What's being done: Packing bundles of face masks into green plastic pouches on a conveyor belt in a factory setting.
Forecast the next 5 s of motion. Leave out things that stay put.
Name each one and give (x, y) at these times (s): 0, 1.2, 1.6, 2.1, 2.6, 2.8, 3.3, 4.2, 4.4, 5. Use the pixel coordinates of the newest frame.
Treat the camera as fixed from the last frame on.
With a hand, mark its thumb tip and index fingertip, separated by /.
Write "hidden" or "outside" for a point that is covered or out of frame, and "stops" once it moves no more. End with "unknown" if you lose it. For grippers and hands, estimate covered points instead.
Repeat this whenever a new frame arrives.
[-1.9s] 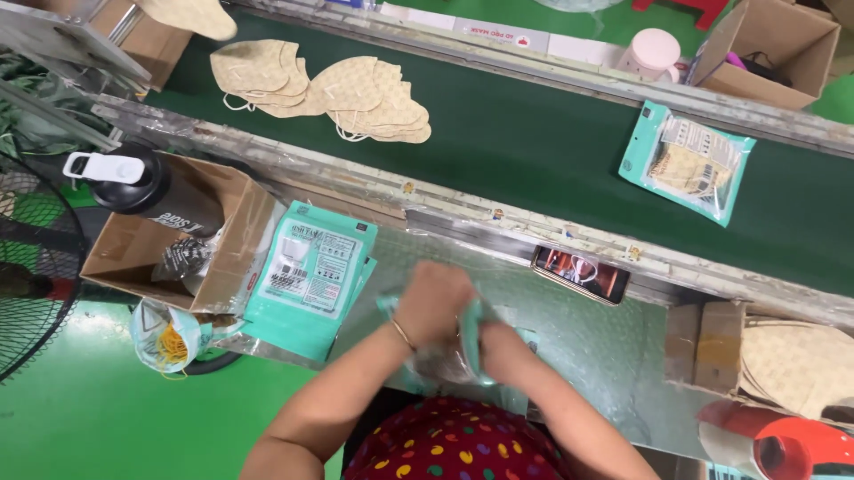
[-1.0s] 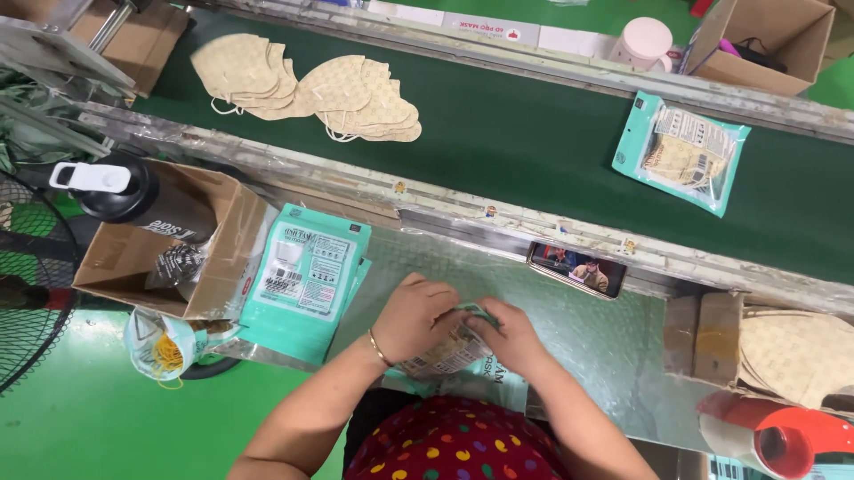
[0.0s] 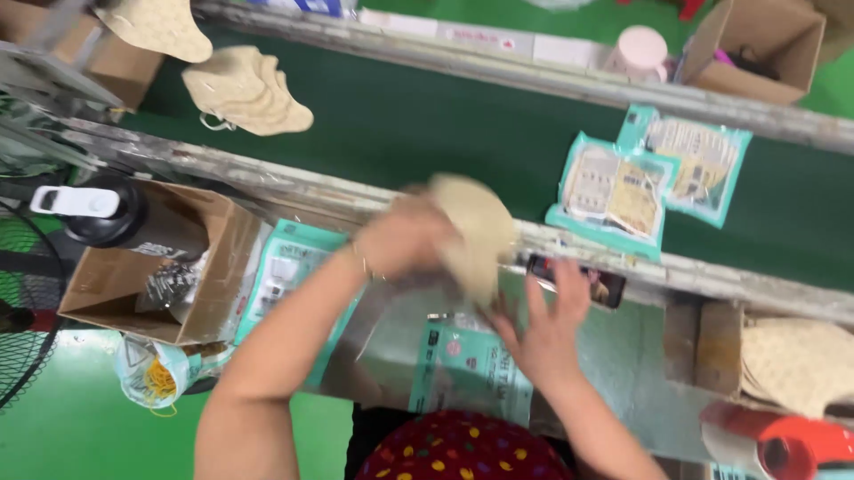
green plastic mask pouch: (287, 280) (299, 297) (387, 307) (426, 376) (425, 357) (435, 374) (442, 374) (612, 187) stops
bundle of beige face masks: (470, 237) (478, 347) (482, 330) (474, 323) (420, 364) (430, 379) (439, 380) (618, 184) stops
bundle of beige face masks: (247, 91) (247, 91) (247, 91) (247, 91) (247, 91) (247, 91) (247, 91) (352, 100) (360, 111) (473, 309)
left hand: (435, 254)/(444, 240) (316, 245)/(309, 241) (403, 320)/(418, 307) (426, 317)/(424, 302) (425, 300)/(420, 306) (449, 341)/(440, 336) (456, 349)/(452, 332) (389, 155)/(351, 95) (376, 148)/(373, 138) (453, 324)/(458, 275)
right hand: (506, 321)/(527, 278) (469, 346)/(472, 315) (467, 347)/(468, 324) (468, 347)/(461, 326) (456, 367)/(450, 355) (467, 354)/(466, 330) (466, 344)/(463, 335) (512, 325)/(505, 313) (507, 324)/(515, 303) (477, 344)/(510, 277)

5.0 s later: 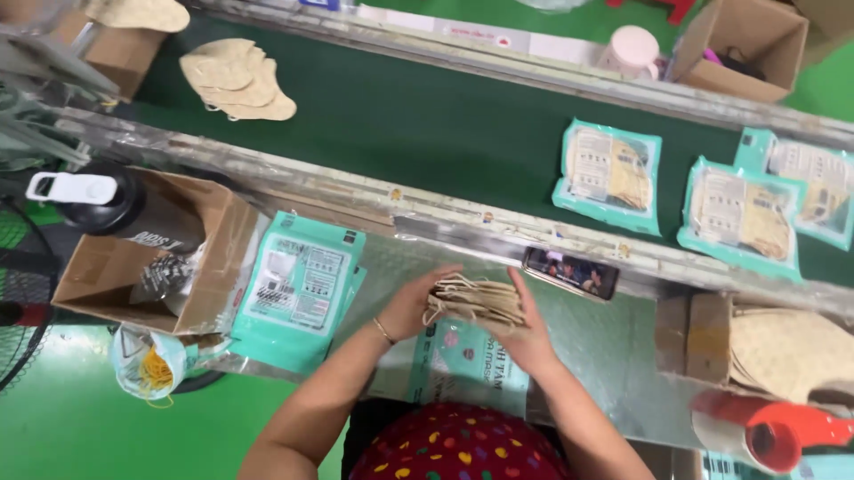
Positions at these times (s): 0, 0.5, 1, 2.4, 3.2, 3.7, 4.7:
green plastic mask pouch: (296, 287) (296, 287) (307, 286) (445, 344) (450, 351) (454, 357) (633, 165)
bundle of beige face masks: (475, 303) (481, 312) (468, 349) (480, 313) (445, 360) (448, 362) (635, 170)
bundle of beige face masks: (236, 81) (236, 81) (236, 81) (236, 81) (236, 81) (236, 81) (355, 102)
left hand: (454, 319)/(459, 271) (458, 343)/(452, 270) (333, 240)/(329, 230) (428, 299)/(424, 291) (453, 331)/(447, 311) (454, 338)/(453, 331) (357, 137)/(360, 122)
right hand: (478, 339)/(511, 273) (469, 350)/(473, 315) (469, 357)/(466, 317) (467, 338)/(464, 317) (464, 352)/(460, 337) (464, 339)/(462, 327) (499, 337)/(499, 318)

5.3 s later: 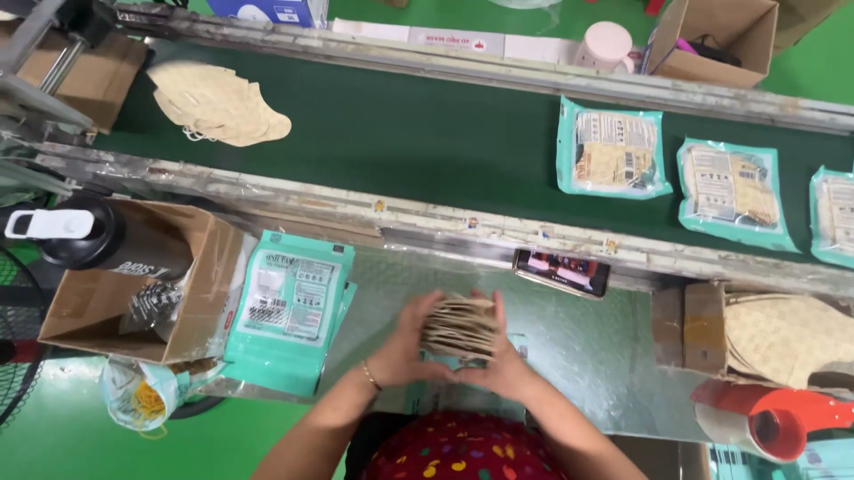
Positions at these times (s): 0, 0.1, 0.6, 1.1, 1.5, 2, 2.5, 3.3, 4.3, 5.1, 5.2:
green plastic mask pouch: (288, 303) (288, 303) (288, 303) (293, 310) (400, 287) (388, 324) (413, 353) (421, 361) (547, 223) (598, 126) (598, 126)
bundle of beige face masks: (459, 327) (465, 321) (460, 365) (467, 337) (486, 302) (480, 318) (476, 331) (417, 365) (551, 222) (600, 132) (600, 132)
bundle of beige face masks: (220, 105) (220, 105) (220, 105) (220, 105) (220, 105) (220, 105) (220, 105) (220, 105) (220, 105) (456, 315) (458, 321)
left hand: (446, 364)/(431, 286) (450, 365)/(439, 289) (407, 331)/(419, 309) (320, 259)/(310, 257) (410, 332)/(422, 322) (426, 352)/(439, 346) (434, 333)/(432, 306) (422, 311)/(418, 304) (376, 202)/(350, 165) (440, 346)/(435, 278) (450, 364)/(441, 286)
right hand: (455, 360)/(487, 291) (458, 355)/(487, 296) (456, 363)/(456, 312) (467, 348)/(453, 324) (468, 328)/(466, 309) (460, 331)/(458, 311) (454, 356)/(450, 324) (455, 362)/(453, 344) (535, 299)/(525, 293) (470, 344)/(479, 294) (459, 353)/(482, 291)

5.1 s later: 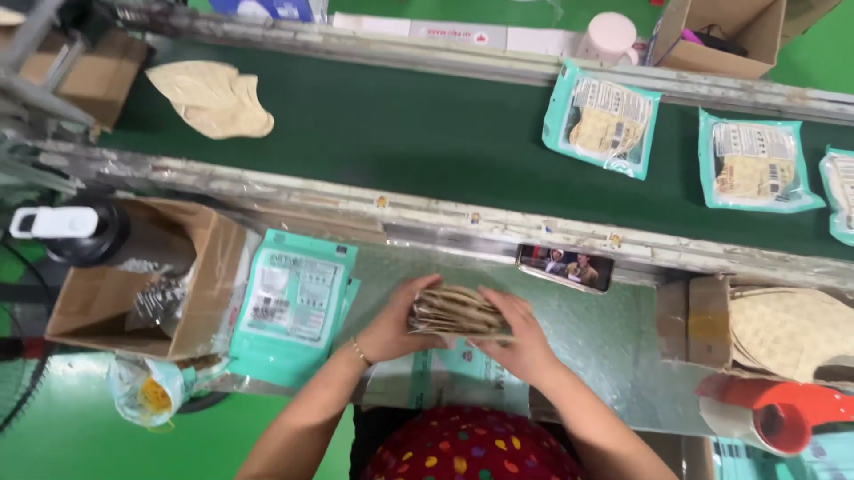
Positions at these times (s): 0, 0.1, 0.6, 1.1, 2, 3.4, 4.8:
bundle of beige face masks: (458, 313) (460, 318) (476, 331) (482, 317) (477, 325) (474, 323) (468, 335)
left hand: (442, 344)/(437, 276) (453, 362)/(443, 284) (454, 365)/(455, 288) (452, 331)/(437, 277) (455, 370)/(449, 286) (437, 361)/(426, 283) (310, 259)/(301, 254)
right hand: (472, 342)/(481, 292) (461, 351)/(484, 288) (469, 359)/(501, 286) (473, 352)/(487, 294) (473, 371)/(515, 283) (470, 346)/(483, 300) (462, 349)/(465, 309)

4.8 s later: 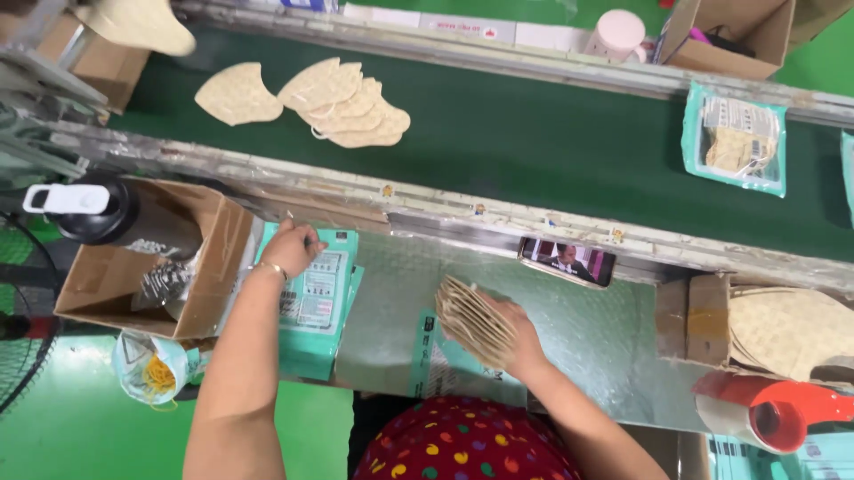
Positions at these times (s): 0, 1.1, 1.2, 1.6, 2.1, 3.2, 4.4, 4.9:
green plastic mask pouch: (304, 291) (431, 340) (426, 336) (433, 336) (447, 353) (768, 171) stops
bundle of beige face masks: (476, 323) (467, 303) (461, 301) (432, 346) (444, 358) (769, 178) stops
bundle of beige face masks: (344, 104) (344, 104) (344, 104) (344, 104) (344, 104) (339, 89) (470, 332) (486, 312)
left hand: (323, 244)/(313, 239) (420, 287)/(418, 286) (422, 286)/(420, 287) (440, 292)/(434, 290) (456, 331)/(455, 319) (361, 132)/(347, 105) (426, 310)/(437, 282) (325, 246)/(316, 242)
right hand: (469, 337)/(474, 298) (462, 336)/(458, 318) (463, 338)/(461, 330) (469, 346)/(468, 332) (469, 329)/(464, 318) (512, 308)/(508, 294) (473, 321)/(476, 293) (477, 328)/(478, 301)

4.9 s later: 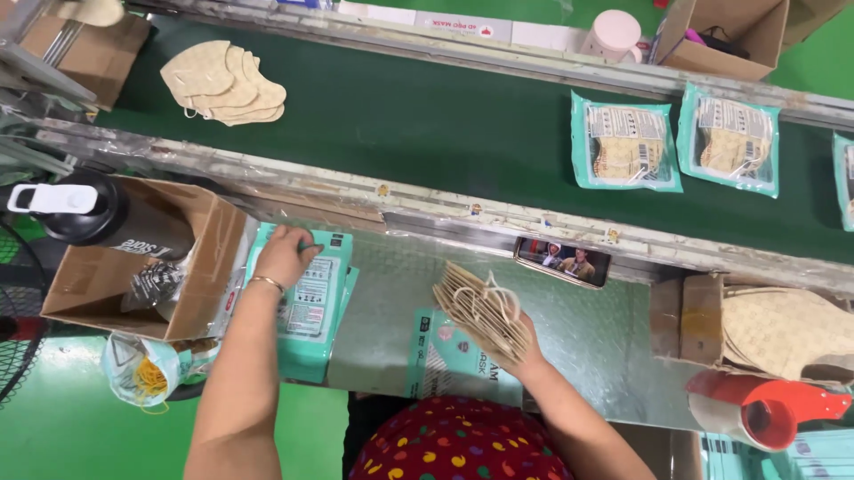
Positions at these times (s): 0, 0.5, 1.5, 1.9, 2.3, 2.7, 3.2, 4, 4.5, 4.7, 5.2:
green plastic mask pouch: (302, 293) (323, 277) (426, 339) (427, 333) (438, 324) (442, 342) (575, 186) (580, 122) stops
bundle of beige face masks: (482, 313) (478, 326) (459, 339) (437, 337) (433, 334) (436, 349) (580, 185) (585, 128) stops
bundle of beige face masks: (223, 84) (223, 84) (223, 84) (223, 84) (223, 84) (223, 84) (339, 102) (444, 296) (468, 322) (453, 317) (448, 321)
left hand: (318, 248)/(309, 244) (352, 267)/(349, 263) (449, 309)/(454, 309) (447, 301)/(449, 301) (445, 300)/(437, 293) (447, 320)/(448, 309) (383, 156)/(349, 107) (452, 349)/(438, 267) (370, 278)/(376, 265) (315, 253)/(302, 247) (311, 250)/(302, 248)
right hand: (473, 329)/(474, 302) (476, 323)/(478, 301) (454, 357)/(453, 351) (458, 344)/(452, 337) (471, 332)/(471, 311) (468, 324)/(473, 319) (543, 283)/(532, 275) (464, 335)/(491, 273) (500, 302)/(475, 286) (486, 315)/(472, 289) (469, 323)/(470, 283)

